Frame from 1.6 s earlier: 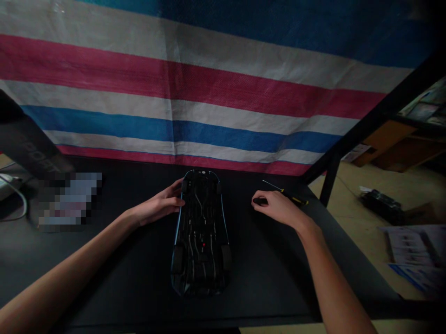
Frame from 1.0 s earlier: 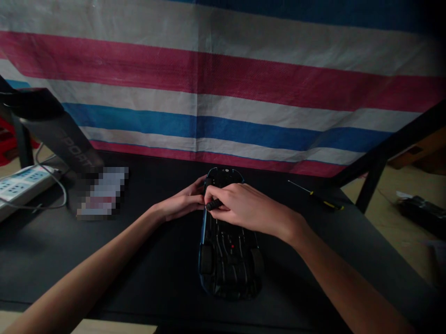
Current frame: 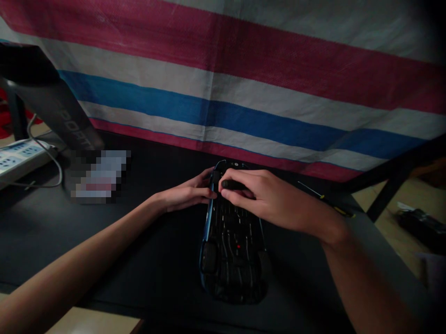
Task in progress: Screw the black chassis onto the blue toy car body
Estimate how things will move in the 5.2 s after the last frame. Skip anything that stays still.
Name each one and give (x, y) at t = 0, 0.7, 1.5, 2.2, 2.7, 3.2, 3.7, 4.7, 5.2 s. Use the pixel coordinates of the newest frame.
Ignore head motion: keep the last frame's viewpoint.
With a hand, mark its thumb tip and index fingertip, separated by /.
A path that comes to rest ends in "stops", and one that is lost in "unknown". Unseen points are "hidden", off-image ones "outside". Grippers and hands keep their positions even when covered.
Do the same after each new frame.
black and red screwdriver: (231, 186) (222, 206) (226, 194) (226, 199) (232, 196) (230, 193) (232, 200) (250, 193) (267, 191)
left hand: (215, 197)/(224, 170) (216, 197)/(224, 169) (215, 197)/(223, 170) (215, 198)/(224, 169) (216, 195)/(223, 170) (215, 196)/(222, 172) (216, 199)/(225, 170) (227, 194)/(228, 194) (217, 200)/(219, 203)
right hand: (223, 197)/(221, 197) (215, 215)/(213, 211) (217, 203)/(214, 203) (219, 208)/(217, 207) (218, 208)/(214, 206) (217, 209)/(215, 209) (223, 208)/(221, 207) (231, 193)/(227, 193) (248, 187)/(243, 189)

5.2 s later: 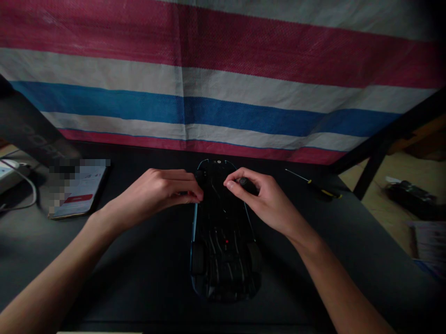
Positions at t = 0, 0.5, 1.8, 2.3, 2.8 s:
black and red screwdriver: (247, 186) (254, 183) (207, 176) (203, 176) (207, 181)
right hand: (227, 184)/(224, 186) (234, 182)/(231, 184) (189, 185)/(191, 187) (187, 182)/(189, 175) (198, 185)/(191, 181)

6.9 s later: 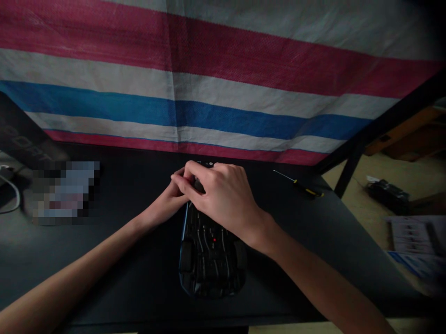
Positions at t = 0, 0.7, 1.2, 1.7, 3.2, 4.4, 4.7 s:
black and red screwdriver: (197, 185) (250, 205) stops
right hand: (176, 179)/(187, 182) (240, 186)/(248, 197) (247, 177)/(243, 180) (242, 182)/(236, 183) (241, 183)/(235, 185) (245, 186)/(241, 185) (239, 194)/(241, 189)

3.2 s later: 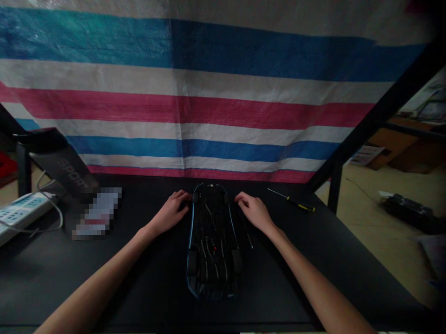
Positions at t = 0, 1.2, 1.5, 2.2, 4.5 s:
black and red screwdriver: (242, 217) (242, 217) (245, 218) (247, 202) (245, 202)
left hand: (188, 205)/(194, 203) (191, 204)/(198, 196) (192, 197)/(196, 187) (214, 236)/(233, 231) unknown
right hand: (240, 202)/(235, 203) (243, 204)/(240, 204) (238, 211)/(240, 207) (247, 204)/(248, 197) (240, 203)/(238, 190)

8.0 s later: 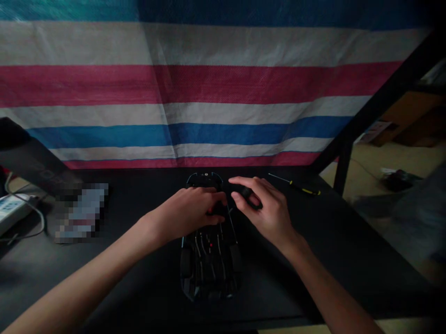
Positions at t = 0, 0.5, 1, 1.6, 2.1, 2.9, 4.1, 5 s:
right hand: (236, 195)/(230, 183) (239, 196)/(228, 183) (237, 195)/(230, 181) (240, 192)/(232, 181) (240, 193)/(233, 181) (233, 195)/(235, 175) (240, 196)/(238, 183) (238, 198)/(229, 181)

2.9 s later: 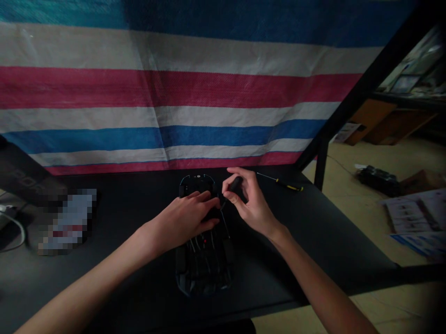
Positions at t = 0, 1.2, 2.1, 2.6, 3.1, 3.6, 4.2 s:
black and red screwdriver: (235, 186) (236, 188) (233, 189) (240, 186) (230, 189) (225, 190) (225, 189)
right hand: (225, 195)/(227, 175) (232, 195)/(229, 182) (230, 197)/(221, 182) (241, 189)/(242, 177) (229, 187)/(229, 180) (224, 191)/(222, 183) (224, 191)/(222, 183)

